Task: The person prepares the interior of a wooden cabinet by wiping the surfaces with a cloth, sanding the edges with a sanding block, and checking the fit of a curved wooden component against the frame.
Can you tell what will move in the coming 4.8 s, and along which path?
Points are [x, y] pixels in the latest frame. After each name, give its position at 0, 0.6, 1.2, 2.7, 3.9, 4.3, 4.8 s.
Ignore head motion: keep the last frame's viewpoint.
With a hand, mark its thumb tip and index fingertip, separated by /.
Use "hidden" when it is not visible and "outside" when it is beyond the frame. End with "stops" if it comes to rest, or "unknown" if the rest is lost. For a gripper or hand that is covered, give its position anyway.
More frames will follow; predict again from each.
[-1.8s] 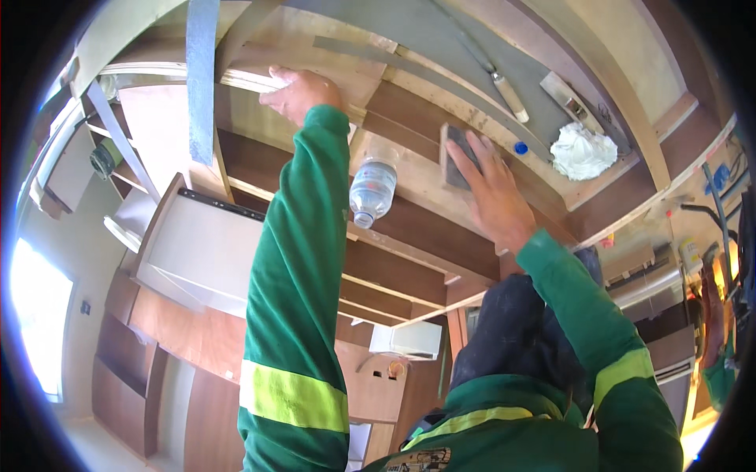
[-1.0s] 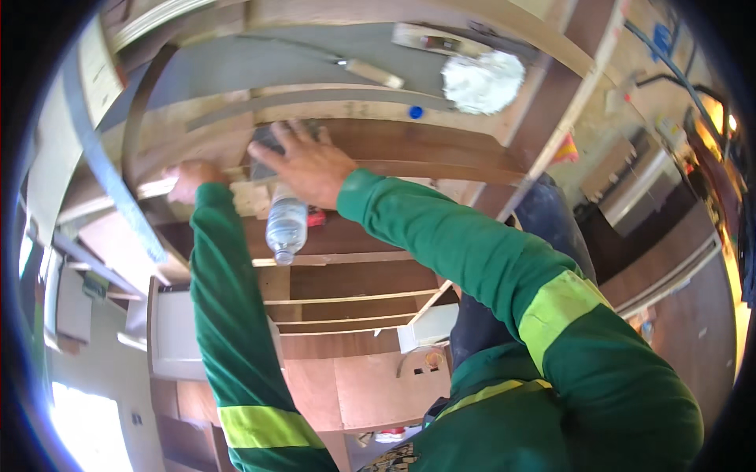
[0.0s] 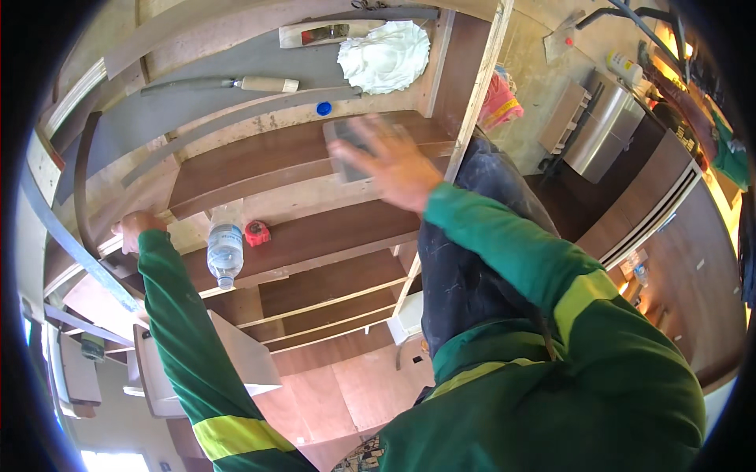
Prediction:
flat gray sanding block: [352, 149] [402, 139] [378, 154] hidden [248, 49] stops
white cloth: [384, 57] [384, 57] [384, 57] [380, 62] [238, 177] [361, 150] [327, 156]
left hand: [116, 224]/[133, 246] [150, 224]/[138, 218] [135, 239]/[126, 232] [153, 210]/[136, 210] [120, 225]/[137, 237] stops
right hand: [377, 171]/[334, 145] [413, 162]/[387, 129] [400, 166]/[387, 136] [381, 54]/[384, 17] [223, 188]/[221, 181] [331, 159]/[325, 157] [310, 177]/[297, 164]

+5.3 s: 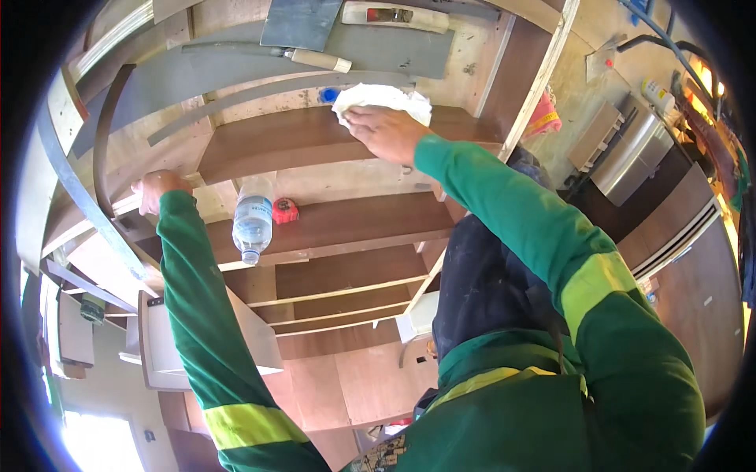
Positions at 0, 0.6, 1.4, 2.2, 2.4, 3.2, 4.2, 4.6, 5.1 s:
white cloth: [383, 106] [457, 105] [454, 113] [487, 132] [482, 127] [464, 107] [291, 82] [300, 104] [404, 94]
left hand: [150, 180]/[149, 204] [139, 182]/[156, 198] [137, 193]/[156, 207] unknown
right hand: [369, 135]/[360, 123] [435, 130]/[433, 128] [421, 135]/[427, 134] [476, 148]/[470, 122] [472, 145]/[465, 117] [463, 107]/[452, 106] [409, 67]/[393, 54] [330, 97]/[322, 93] [424, 89]/[409, 98]

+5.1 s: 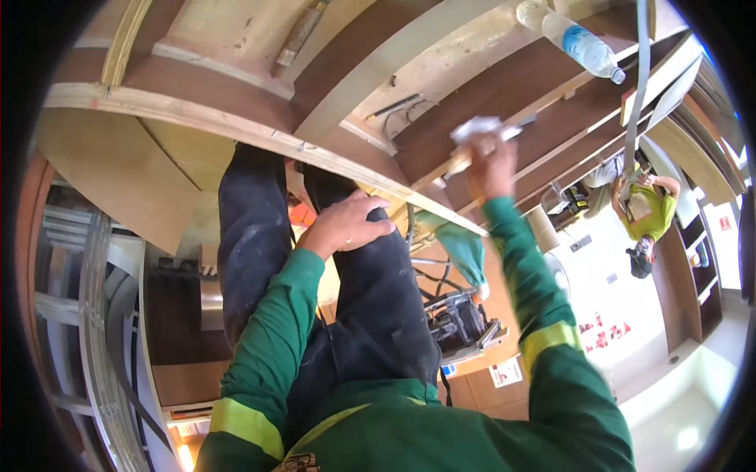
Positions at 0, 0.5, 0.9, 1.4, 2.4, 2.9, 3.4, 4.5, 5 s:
white cloth: [478, 136] [443, 153] [445, 157] [482, 129] [470, 148] [495, 129] [473, 141] [411, 187] [346, 249]
clear plastic bottle: [579, 42] [579, 42] [579, 42] [579, 42] [579, 42] [579, 42] [579, 42] [579, 42] [602, 57]
left hand: [389, 228]/[382, 206] [429, 175]/[429, 150] [454, 159]/[441, 140] [495, 119]/[484, 110] [486, 133]/[482, 127] [508, 119]/[500, 111] [490, 124]/[476, 113] [556, 59]/[574, 16] [583, 75]/[605, 44]
right hand: [477, 150]/[474, 137] [443, 144]/[450, 139] [446, 186]/[446, 182] [424, 172]/[427, 167] [424, 173]/[425, 168] [426, 172]/[426, 167] [422, 172]/[422, 169] [444, 175]/[433, 159] [361, 245]/[356, 226]

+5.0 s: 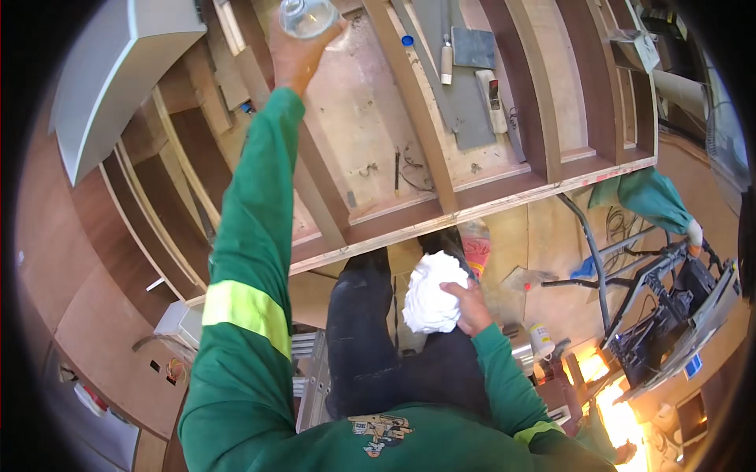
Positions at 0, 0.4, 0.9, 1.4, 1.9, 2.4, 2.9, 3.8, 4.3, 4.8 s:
white cloth: [433, 291] [452, 251] [369, 319] [299, 445] [337, 427] [329, 419] [322, 413] [458, 247] [404, 14] [424, 53]
clear plastic bottle: [310, 17] [323, 234] [240, 375] [219, 403] [199, 377] [195, 366] [199, 363] [352, 186] [372, 96] [364, 43]
left hand: [346, 23]/[304, 5] [357, 248]/[293, 208] [275, 396]/[203, 374] [258, 435]/[183, 424] [234, 410]/[190, 401] [231, 407]/[178, 382] [232, 407]/[180, 372] [362, 215]/[302, 175] [361, 126]/[321, 114] [336, 83]/[295, 79]
right hand: [442, 283]/[439, 269] [466, 256]/[463, 209] [351, 307]/[342, 272] [266, 454]/[221, 411] [308, 442]/[254, 385] [294, 426]/[259, 385] [289, 411]/[269, 387] [461, 210]/[447, 170] [405, 42]/[383, 41] [452, 81]/[431, 86]

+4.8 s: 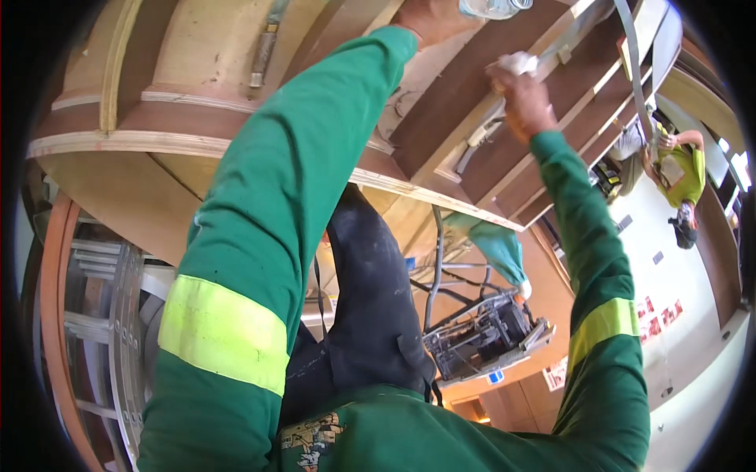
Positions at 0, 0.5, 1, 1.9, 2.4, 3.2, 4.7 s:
white cloth: [516, 68] [483, 104] [485, 104] [507, 76] [510, 74] [491, 109] [497, 129]
clear plastic bottle: [490, 7] outside outside outside outside stops
left hand: [477, 11]/outside outside outside outside [422, 222]/[431, 181] [385, 208]/[406, 190] [379, 200]/[389, 177]
right hand: [506, 101]/[484, 82] [482, 130]/[460, 109] [486, 129]/[472, 112] [495, 101]/[482, 86] [515, 87]/[500, 73] [488, 118]/[473, 111] [505, 111]/[482, 89]

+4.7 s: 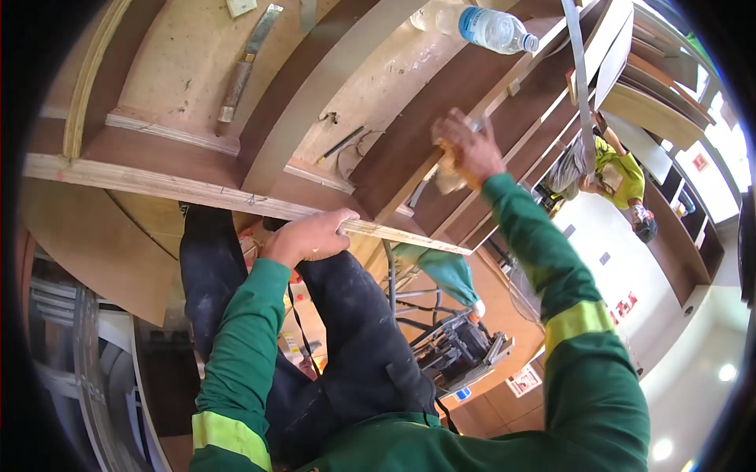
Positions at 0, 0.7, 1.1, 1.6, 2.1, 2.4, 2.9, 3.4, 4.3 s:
white cloth: [455, 163] [487, 106] [462, 116] [439, 115] [525, 67] [445, 142] [417, 173] [441, 153] [450, 144]
right hand: [463, 146]/[441, 125] [480, 94]/[501, 96] [453, 102]/[458, 110] [443, 104]/[446, 105] [508, 68]/[504, 73] [438, 133]/[435, 137] [414, 160]/[418, 160] [436, 141]/[438, 145] [441, 131]/[442, 135]

